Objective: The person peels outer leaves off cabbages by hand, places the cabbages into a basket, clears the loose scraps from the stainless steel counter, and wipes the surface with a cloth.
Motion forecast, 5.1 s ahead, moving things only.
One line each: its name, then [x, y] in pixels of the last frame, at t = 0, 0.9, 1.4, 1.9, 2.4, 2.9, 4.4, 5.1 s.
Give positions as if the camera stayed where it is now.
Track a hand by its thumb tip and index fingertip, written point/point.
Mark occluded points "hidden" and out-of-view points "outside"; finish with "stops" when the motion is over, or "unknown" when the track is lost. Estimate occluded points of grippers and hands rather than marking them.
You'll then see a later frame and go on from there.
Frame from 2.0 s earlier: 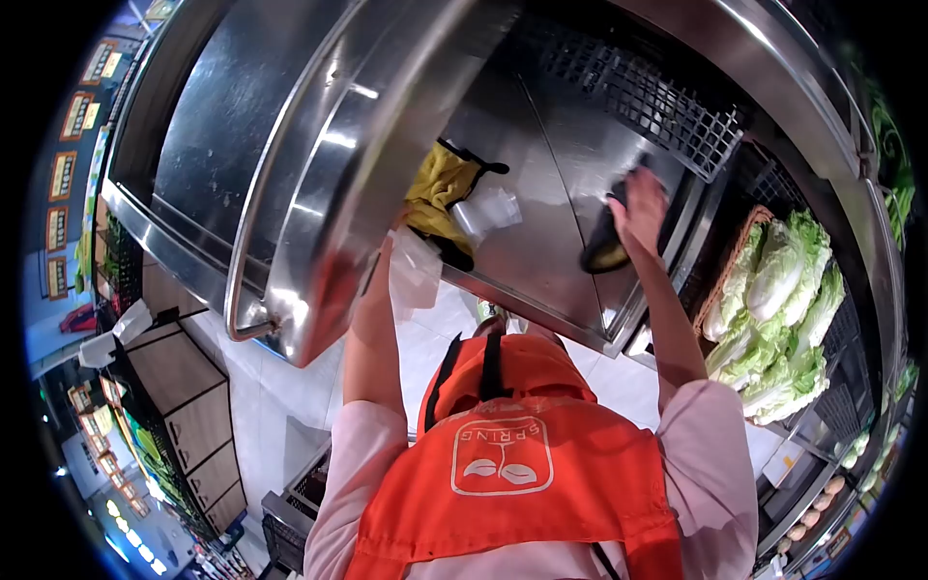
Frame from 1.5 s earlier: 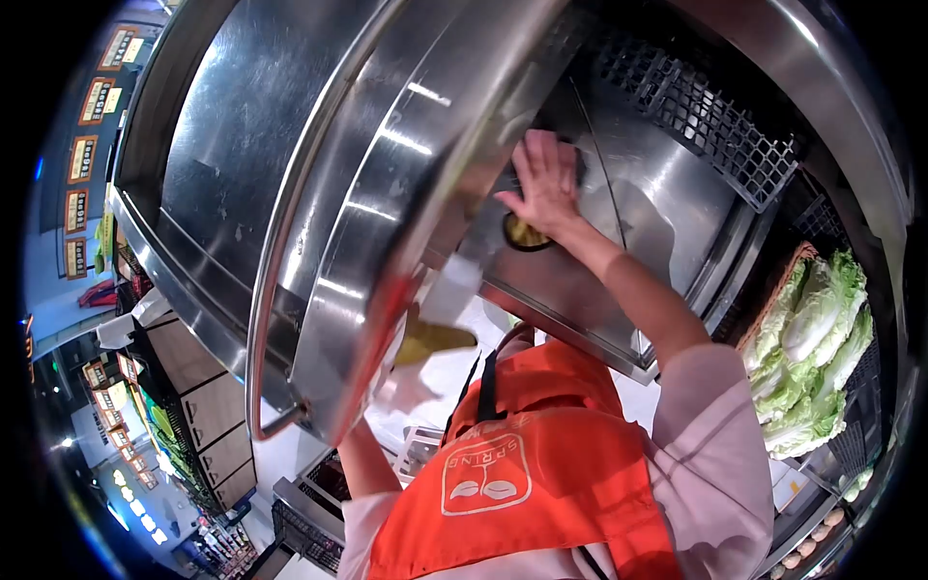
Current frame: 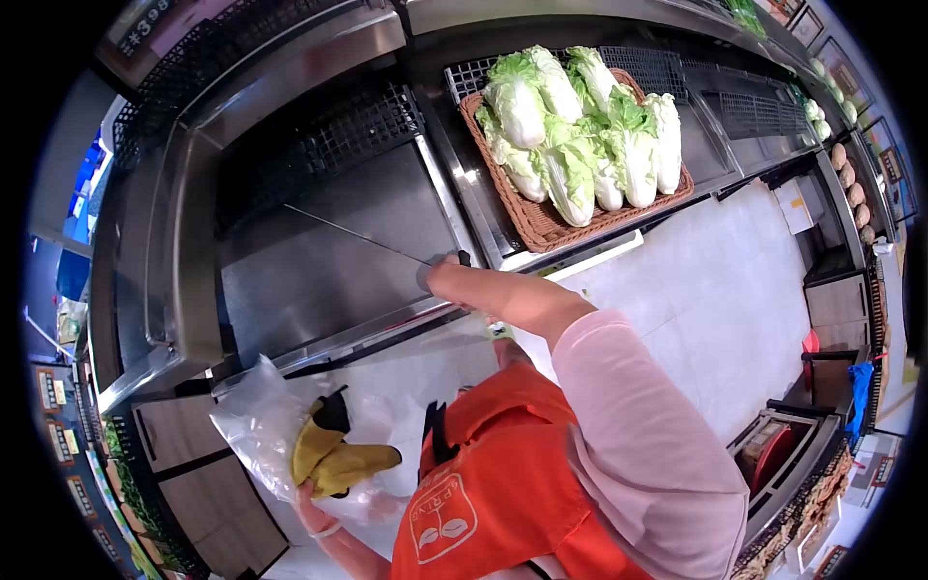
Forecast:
dark grey cloth with yellow underside: [461, 261] [663, 278] [636, 294] [461, 206] [398, 201] [398, 196] [397, 177] [349, 183]
yellow cloth with black trim: [336, 449] [440, 399] [413, 343] [296, 311] stops
clear plastic bag: [276, 428] [382, 385] [396, 372] [286, 341] [252, 278] stops
left hand: [305, 484]/[299, 464] [419, 435]/[392, 416] [382, 370]/[370, 352] [256, 331]/[254, 330] [292, 186]/[311, 198] [276, 158]/[287, 152] [281, 149]/[288, 144] [304, 167]/[315, 173]
right hand: [455, 299]/[445, 286] [663, 268]/[659, 262] [644, 289]/[630, 279] [458, 219]/[451, 188] [385, 224]/[381, 194] [378, 222]/[375, 185] [391, 194]/[381, 167] [361, 172]/[347, 175]

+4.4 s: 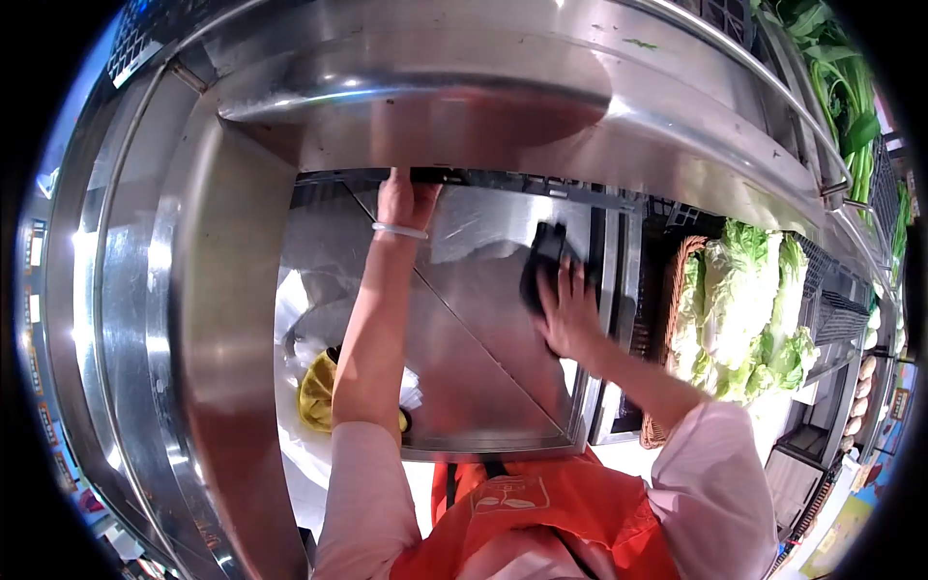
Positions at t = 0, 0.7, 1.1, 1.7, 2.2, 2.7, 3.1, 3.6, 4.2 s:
dark grey cloth with yellow underside: [548, 273] [482, 247] [492, 290] [507, 354] stops
black plastic grid panel: [536, 186] [511, 168] [499, 159] [540, 158] [560, 184] [549, 182] [557, 163] [545, 154] [545, 154]
left hand: [401, 150]/[416, 143] [431, 206]/[440, 213] [425, 385]/[434, 372] [472, 325]/[481, 312] [487, 175]/[495, 176] [482, 182]/[490, 184] [488, 182]/[485, 181] [471, 464]/[465, 446] [471, 525]/[477, 515]
right hand: [540, 315]/[546, 268] [515, 259]/[495, 255] [569, 158]/[562, 150] [592, 178]/[589, 169] [596, 156]/[589, 158] [594, 161]/[586, 171] [559, 199]/[556, 195] [606, 382]/[601, 377] [606, 500]/[602, 497]

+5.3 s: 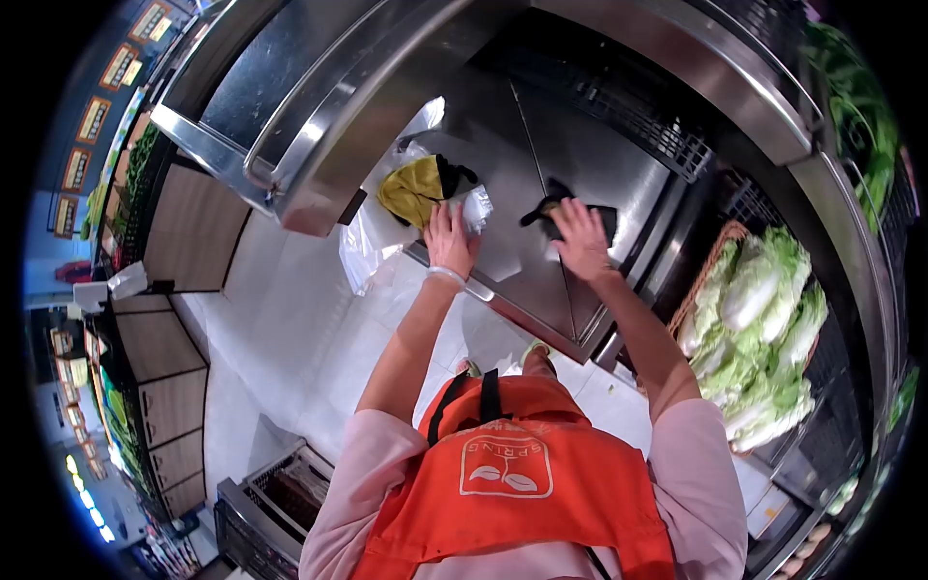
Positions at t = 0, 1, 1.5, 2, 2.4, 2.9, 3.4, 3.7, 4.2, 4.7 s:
dark grey cloth with yellow underside: [576, 219] [595, 172] [605, 179] [596, 154] [462, 179] [495, 220] [528, 263] [579, 317] [586, 314] [633, 226]
yellow cloth with black trim: [418, 190] [418, 190] [428, 196] [402, 218] [302, 366] [317, 405] [344, 373] [360, 354] [367, 350] [371, 332]
clear plastic bag: [380, 210] [380, 210] [391, 220] [376, 252] [262, 326] [279, 386] [303, 335] [319, 311] [327, 299] [339, 283]
left hand: [474, 234]/[463, 203] [465, 227]/[454, 200] [415, 193]/[378, 176] [358, 218]/[352, 208] [275, 365]/[271, 349] [290, 413]/[285, 401] [313, 382]/[306, 366] [330, 365]/[323, 344] [334, 359]/[327, 334] [335, 337]/[329, 310]
right hand: [557, 240]/[562, 205] [591, 189]/[582, 174] [595, 199]/[596, 177] [571, 155]/[575, 141] [440, 188]/[423, 182] [426, 187]/[416, 187] [515, 282]/[514, 285] [576, 334]/[570, 327] [569, 352]/[564, 343] [622, 265]/[614, 255]

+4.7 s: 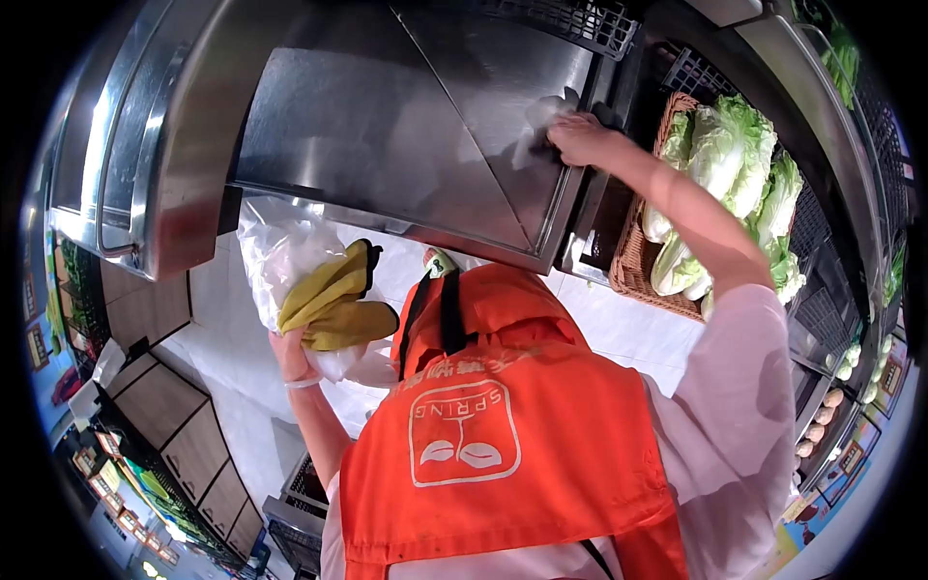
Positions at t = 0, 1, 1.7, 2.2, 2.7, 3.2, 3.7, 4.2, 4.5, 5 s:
dark grey cloth with yellow underside: [574, 116] [527, 237] [582, 398] [594, 386] [631, 390] [614, 380] [528, 277] [540, 287] [547, 294] [533, 249]
yellow cloth with black trim: [338, 300] [334, 282] [344, 172] [380, 147] [388, 153] [388, 153] [393, 153] [527, 238] [592, 352] [674, 355]
clear plastic bag: [290, 264] [310, 234] [323, 152] [353, 124] [353, 142] stops
left hand: [304, 319]/[290, 295] [301, 291]/[293, 265] [295, 181]/[300, 165] [346, 150]/[286, 122] [473, 282]/[472, 274] [432, 204]/[413, 182] [360, 135]/[355, 123] [511, 211]/[517, 193] [615, 365]/[632, 347] [540, 235]/[507, 217]
right hand: [573, 157]/[561, 149] [529, 249]/[521, 234] [568, 375]/[570, 369] [583, 364]/[588, 361] [624, 379]/[632, 368] [605, 371]/[611, 354] [553, 275]/[570, 245] [573, 346]/[576, 328] [610, 369]/[615, 347] [663, 355]/[661, 355]

